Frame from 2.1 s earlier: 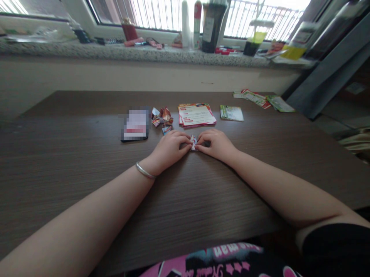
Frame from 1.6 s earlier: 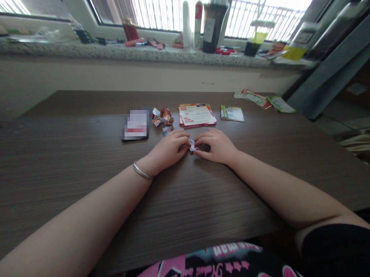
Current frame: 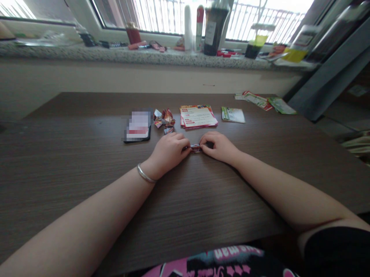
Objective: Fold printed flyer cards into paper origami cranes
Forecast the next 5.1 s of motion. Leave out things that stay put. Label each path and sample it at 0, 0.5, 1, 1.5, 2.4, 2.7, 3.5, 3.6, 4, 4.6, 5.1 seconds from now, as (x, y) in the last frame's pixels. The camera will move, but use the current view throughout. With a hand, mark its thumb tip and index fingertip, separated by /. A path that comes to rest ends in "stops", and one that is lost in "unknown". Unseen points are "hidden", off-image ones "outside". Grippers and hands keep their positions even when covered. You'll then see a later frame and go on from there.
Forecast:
left hand: (190, 148)/(186, 150) (190, 148)/(188, 149) (189, 149)/(188, 148) (193, 151)/(190, 151) (187, 147)/(183, 149) (187, 148)/(184, 150) (187, 146)/(191, 150) (189, 146)/(193, 150) (194, 149)/(195, 148) (192, 151)/(194, 152) (194, 156)/(193, 151)

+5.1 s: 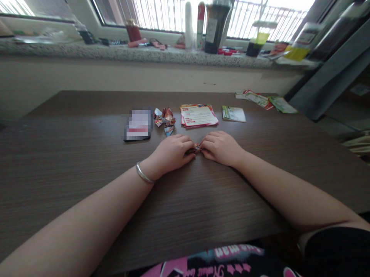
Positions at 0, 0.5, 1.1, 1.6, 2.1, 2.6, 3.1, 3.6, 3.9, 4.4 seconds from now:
partly folded printed paper crane: (197, 148) (198, 148) (197, 142) (197, 143) (195, 140) (195, 138) (193, 143) (193, 148) (194, 144) (196, 140)
left hand: (195, 155)/(194, 150) (196, 149)/(192, 149) (195, 145)/(193, 142) (194, 139)/(193, 141) (197, 145)/(197, 146) (195, 143)/(196, 145) (197, 142)/(195, 147) (193, 138)/(193, 146) (194, 139)/(194, 140) (199, 146)/(198, 148)
right hand: (202, 151)/(202, 150) (202, 151)/(201, 147) (204, 141)/(201, 143) (200, 145)/(198, 147) (199, 145)/(200, 147) (198, 146)/(198, 144) (197, 149)/(200, 152) (196, 152)/(200, 154) (198, 148)/(202, 150) (198, 144)/(202, 145)

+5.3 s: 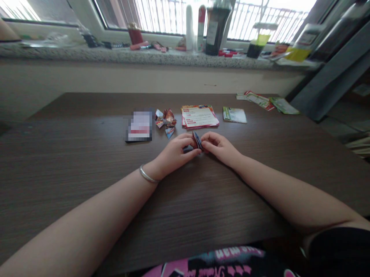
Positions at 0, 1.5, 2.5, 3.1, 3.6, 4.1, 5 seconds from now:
partly folded printed paper crane: (197, 142) (198, 153) (197, 153) (197, 153) (196, 150) (195, 149) (195, 147)

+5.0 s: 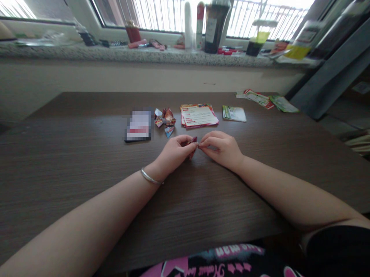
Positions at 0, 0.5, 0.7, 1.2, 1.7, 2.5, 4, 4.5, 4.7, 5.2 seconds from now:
partly folded printed paper crane: (194, 146) (192, 145) (193, 144) (198, 141) (198, 140) (198, 145) (197, 140) stops
left hand: (200, 144)/(195, 151) (199, 144)/(194, 147) (199, 142)/(196, 149) (200, 145)/(198, 140) (198, 145)/(198, 144) (197, 147)/(200, 147) (196, 144)/(197, 139) (195, 142)/(194, 143) (194, 141)/(193, 144) (192, 137)/(192, 141)
right hand: (201, 147)/(201, 150) (201, 146)/(201, 146) (199, 148)/(199, 146) (200, 145)/(201, 146) (199, 144)/(201, 147) (203, 138)/(205, 142) (201, 142)/(202, 145) (200, 142)/(201, 145) (201, 141)/(201, 144) (201, 138)/(206, 141)

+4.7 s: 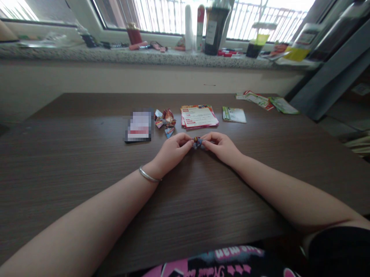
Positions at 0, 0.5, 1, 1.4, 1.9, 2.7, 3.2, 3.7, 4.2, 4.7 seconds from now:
partly folded printed paper crane: (197, 142) (197, 140) (195, 137) (196, 136) (197, 135) (198, 142) (198, 142) stops
left hand: (195, 142)/(193, 145) (192, 138)/(192, 142) (185, 133)/(186, 139) (185, 132)/(185, 137) (186, 132)/(185, 136) (198, 143)/(195, 144) (197, 140)/(194, 145) stops
right hand: (201, 142)/(202, 145) (201, 139)/(207, 142) (205, 134)/(211, 139) (208, 134)/(214, 137) (210, 132)/(215, 135) (199, 141)/(201, 144) (201, 139)/(204, 143) (201, 139)/(203, 141) (201, 138)/(199, 140) (203, 138)/(200, 138)

